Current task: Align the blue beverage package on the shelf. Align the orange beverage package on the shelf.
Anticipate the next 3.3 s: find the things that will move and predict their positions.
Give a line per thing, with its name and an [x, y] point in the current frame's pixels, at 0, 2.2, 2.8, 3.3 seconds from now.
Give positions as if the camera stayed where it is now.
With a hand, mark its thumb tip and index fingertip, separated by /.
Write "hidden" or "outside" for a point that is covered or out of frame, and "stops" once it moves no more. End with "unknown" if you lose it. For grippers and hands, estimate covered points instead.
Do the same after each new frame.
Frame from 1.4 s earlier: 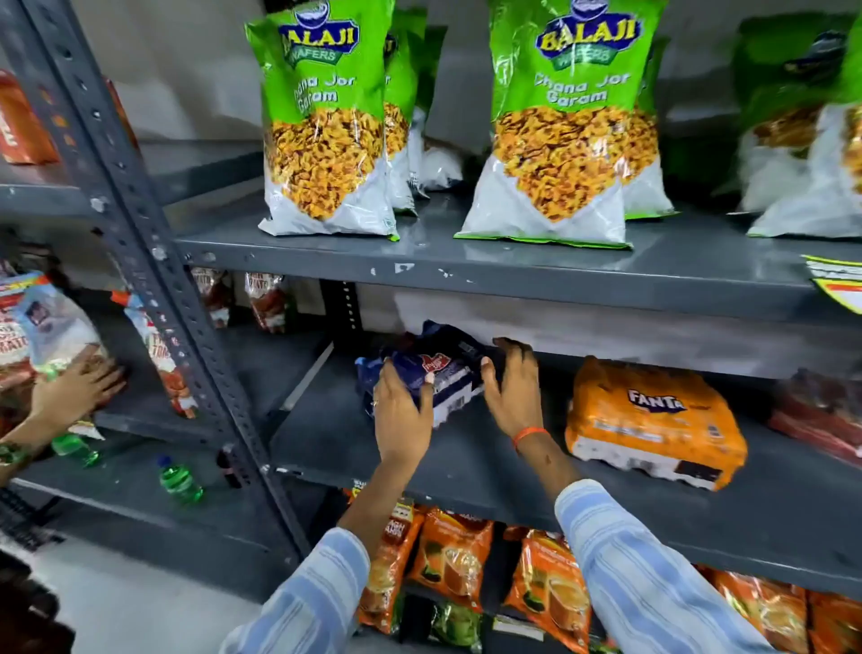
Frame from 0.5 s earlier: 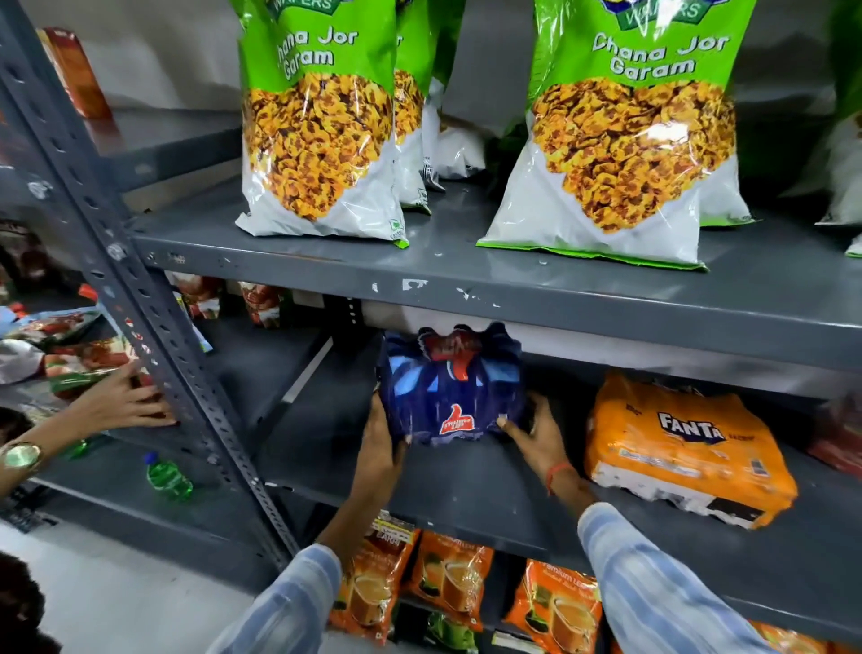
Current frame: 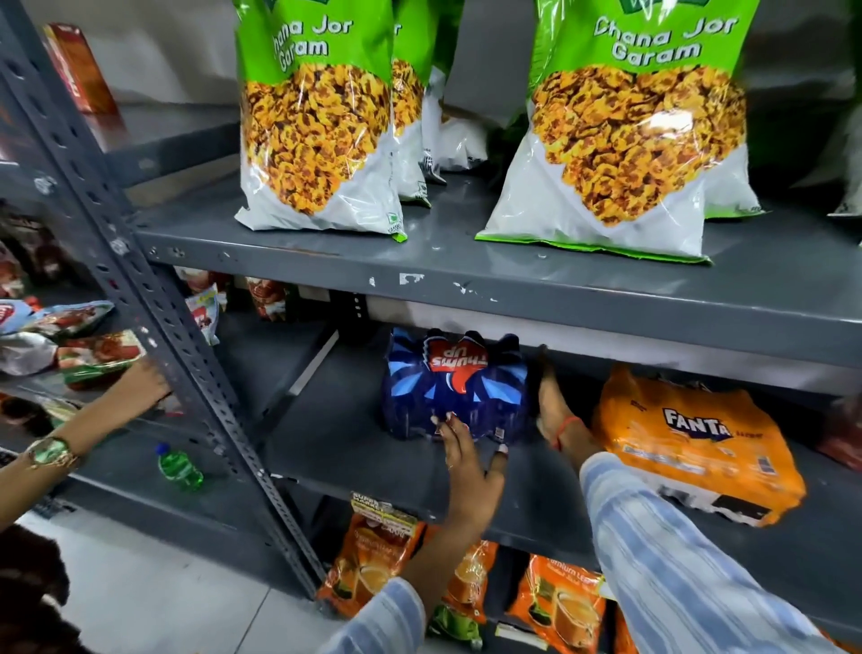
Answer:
blue Thums Up bottle pack: [455, 386] [468, 441] stops
left hand: [506, 449]/[454, 414] [470, 432]/[391, 384] [652, 426]/[616, 433] [700, 476]/[612, 427]
right hand: [549, 405]/[541, 415] [597, 461]/[589, 457] [764, 458]/[754, 476] [754, 490]/[764, 450]

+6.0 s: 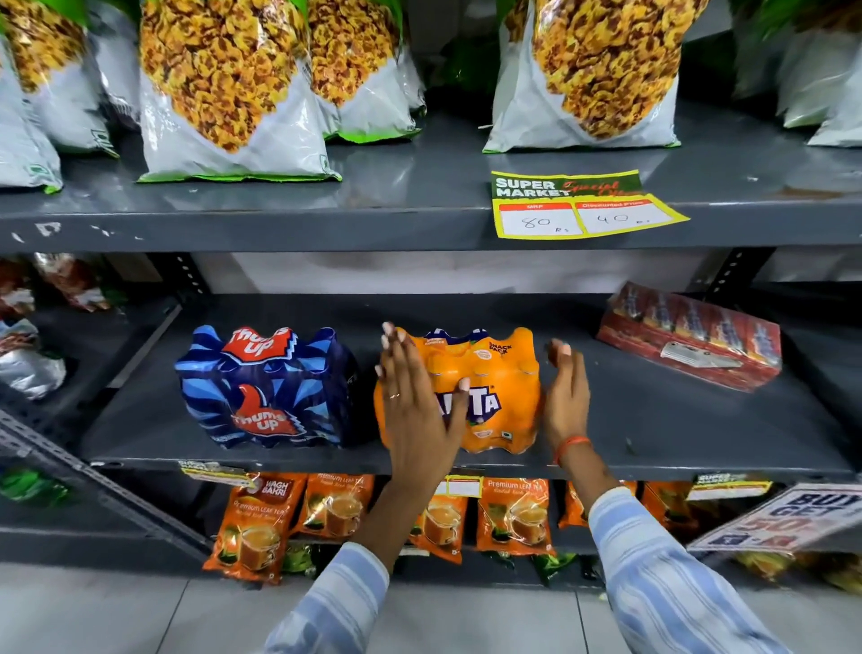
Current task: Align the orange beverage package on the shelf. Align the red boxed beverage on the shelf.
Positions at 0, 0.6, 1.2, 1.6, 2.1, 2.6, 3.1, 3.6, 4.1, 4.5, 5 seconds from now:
red juice carton pack: [691, 336] [667, 333] [664, 340] [663, 339] [660, 340] [652, 340] [655, 333] [684, 344] [674, 357] [659, 373] [633, 397]
left hand: [465, 378]/[402, 335] [652, 319]/[616, 277] [653, 316]/[631, 309] [645, 321]/[624, 313] [673, 349]/[655, 344] [717, 369]/[683, 373] [687, 342]/[661, 331] [682, 364]/[649, 317] [637, 367]/[607, 348] [663, 400]/[599, 372] [674, 422]/[644, 386]
right hand: [562, 347]/[553, 337] [719, 345]/[749, 340] [740, 352]/[741, 360] [740, 349]/[740, 358] [729, 356]/[731, 366] [738, 345]/[729, 349] [717, 355]/[716, 354] [754, 312]/[757, 308] [752, 350]/[757, 360] [762, 367]/[752, 368] [711, 477]/[685, 472]

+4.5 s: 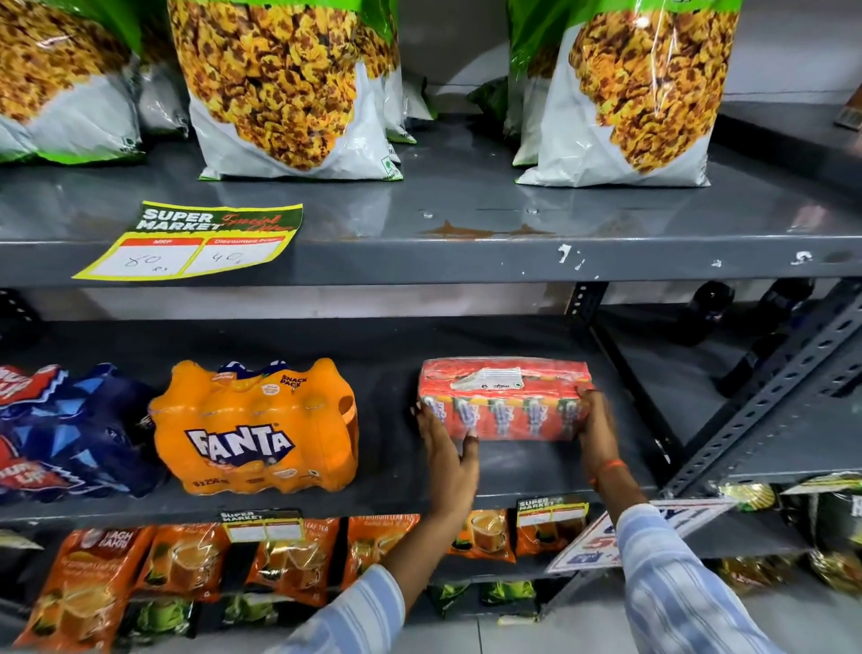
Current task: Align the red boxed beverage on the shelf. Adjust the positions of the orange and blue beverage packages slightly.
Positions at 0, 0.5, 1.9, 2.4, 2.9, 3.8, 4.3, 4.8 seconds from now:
red juice carton pack: [504, 398] [470, 424] [468, 435] [471, 437] [520, 442] [526, 438] [537, 439] [537, 439]
left hand: [473, 429]/[421, 402] [481, 452]/[466, 414] [382, 475]/[370, 454] [397, 473]/[384, 454] [448, 474]/[428, 450] [456, 472]/[439, 453] [296, 450]/[221, 402] [223, 451]/[180, 424]
right hand: [577, 391]/[570, 391] [515, 507]/[492, 502] [525, 426]/[539, 427] [539, 433]/[541, 434] [591, 438]/[587, 441] [597, 433]/[600, 430] [388, 404]/[432, 384] [333, 424]/[353, 404]

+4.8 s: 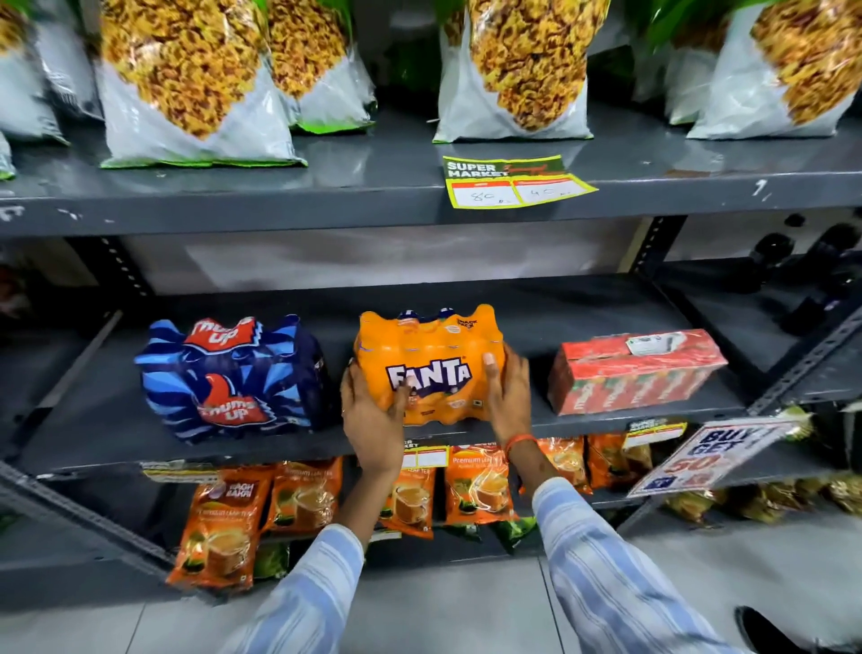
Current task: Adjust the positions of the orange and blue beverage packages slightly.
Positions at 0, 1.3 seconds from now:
blue Thums Up bottle pack: [232, 378] [249, 371]
orange Fanta bottle pack: [430, 365] [461, 368]
left hand: [407, 381]/[359, 363] [208, 374]/[144, 369]
right hand: [490, 357]/[496, 343] [286, 376]/[309, 352]

